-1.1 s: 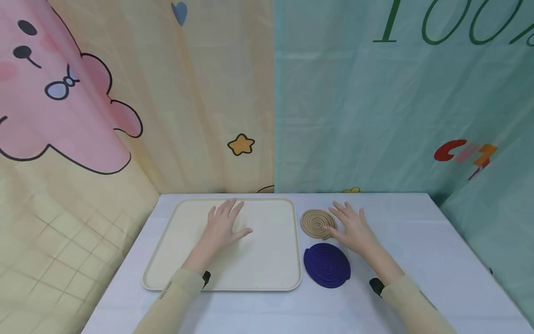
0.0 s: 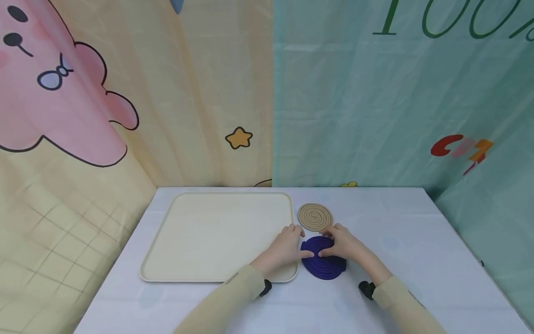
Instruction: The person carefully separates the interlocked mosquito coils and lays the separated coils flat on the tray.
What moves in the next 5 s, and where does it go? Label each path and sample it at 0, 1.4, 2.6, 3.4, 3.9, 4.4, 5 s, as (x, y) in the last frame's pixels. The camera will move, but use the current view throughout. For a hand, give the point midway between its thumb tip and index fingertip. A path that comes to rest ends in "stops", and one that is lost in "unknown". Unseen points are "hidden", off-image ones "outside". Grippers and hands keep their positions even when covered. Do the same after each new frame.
purple mosquito coil: (324, 258) (324, 255) (280, 231) (271, 236) (274, 241) (272, 235) (276, 242)
purple mosquito coil: (325, 258) (325, 255) (281, 231) (272, 236) (276, 241) (275, 235) (279, 243)
left hand: (307, 248) (310, 250) (278, 226) (266, 232) (272, 237) (269, 230) (274, 234)
right hand: (319, 247) (317, 244) (293, 224) (292, 232) (287, 236) (291, 231) (290, 231)

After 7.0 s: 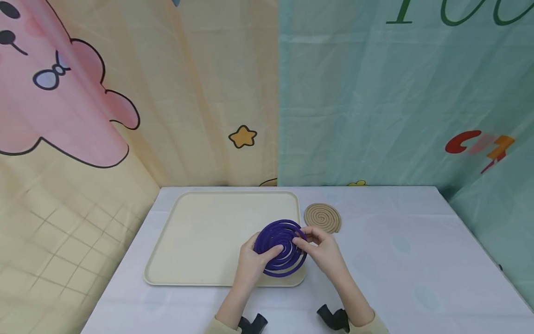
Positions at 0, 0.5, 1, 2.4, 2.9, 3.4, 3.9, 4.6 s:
purple mosquito coil: (279, 247) (283, 256) (281, 250) (279, 254) (281, 262) (281, 262) (278, 256) (282, 263)
purple mosquito coil: (284, 249) (286, 258) (285, 251) (283, 256) (284, 264) (285, 264) (282, 257) (286, 265)
left hand: (277, 240) (283, 251) (277, 243) (277, 245) (283, 251) (283, 251) (275, 244) (282, 244)
right hand: (294, 239) (292, 250) (292, 242) (288, 243) (284, 252) stops

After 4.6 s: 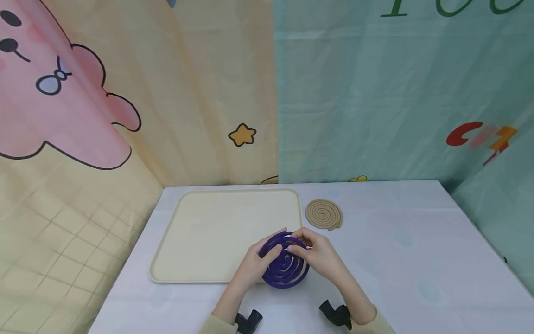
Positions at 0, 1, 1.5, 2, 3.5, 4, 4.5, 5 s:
purple mosquito coil: (283, 259) (281, 265) (281, 267) (279, 255) (280, 244) stops
purple mosquito coil: (286, 261) (284, 266) (285, 266) (285, 252) (285, 243) stops
left hand: (282, 240) (274, 236) (279, 242) (272, 235) stops
right hand: (287, 248) (282, 255) (281, 262) (286, 241) (284, 240) (279, 246) stops

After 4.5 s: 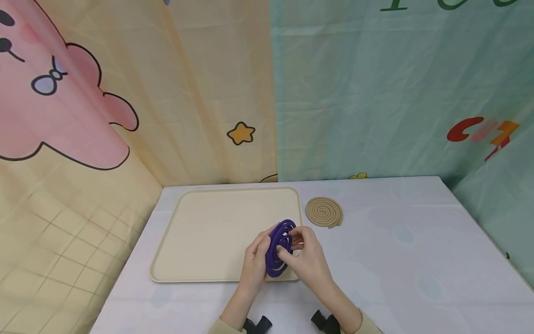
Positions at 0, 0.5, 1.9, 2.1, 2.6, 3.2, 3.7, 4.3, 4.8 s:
purple mosquito coil: (278, 249) (279, 246) (278, 246) (278, 247) (278, 247) (278, 245) (273, 236) (251, 243) (232, 247)
purple mosquito coil: (283, 247) (284, 244) (280, 245) (281, 245) (283, 245) (285, 244) (287, 236) (294, 232) (290, 236)
left hand: (272, 232) (273, 232) (263, 230) (262, 230) (261, 230) (261, 230) (251, 232) (227, 240) (209, 243)
right hand: (282, 243) (283, 243) (279, 241) (281, 237) (286, 239) (290, 239) (294, 231) stops

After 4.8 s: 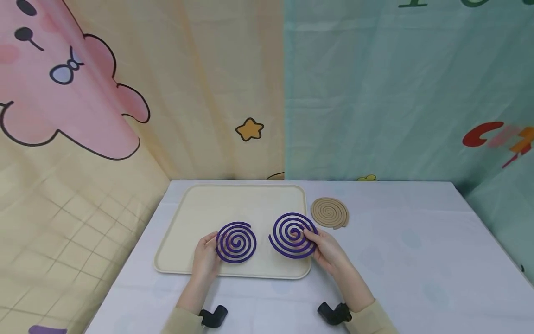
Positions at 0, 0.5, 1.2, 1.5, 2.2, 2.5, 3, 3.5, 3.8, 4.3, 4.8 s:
purple mosquito coil: (295, 235) (291, 239) (283, 242) (277, 242) stops
left hand: (213, 237) (231, 242) (231, 252) (229, 254) (229, 254) (228, 253) (225, 251) (226, 240) (253, 217) (312, 211) (316, 209)
right hand: (301, 230) (299, 233) (293, 238) (287, 238) (289, 241) (284, 252) (284, 250) (295, 232) (333, 211) (345, 208) (342, 210)

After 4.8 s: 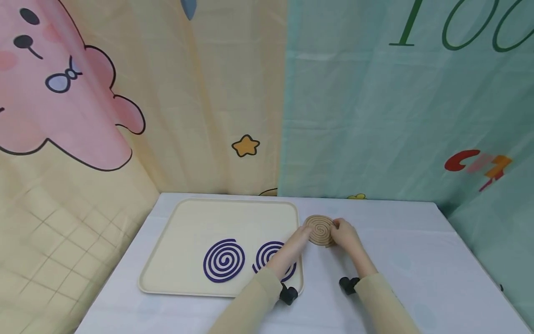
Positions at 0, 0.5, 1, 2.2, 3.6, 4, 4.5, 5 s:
tan interlocked mosquito coils: (320, 230) (325, 231) (310, 234) (280, 236) (274, 243) (278, 251) (282, 260) (284, 264)
left hand: (309, 225) (308, 226) (300, 223) (274, 229) (272, 235) (277, 244) (282, 252) (285, 256)
right hand: (334, 226) (340, 225) (324, 226) (285, 242) (290, 243) (290, 244) (293, 254) (294, 246)

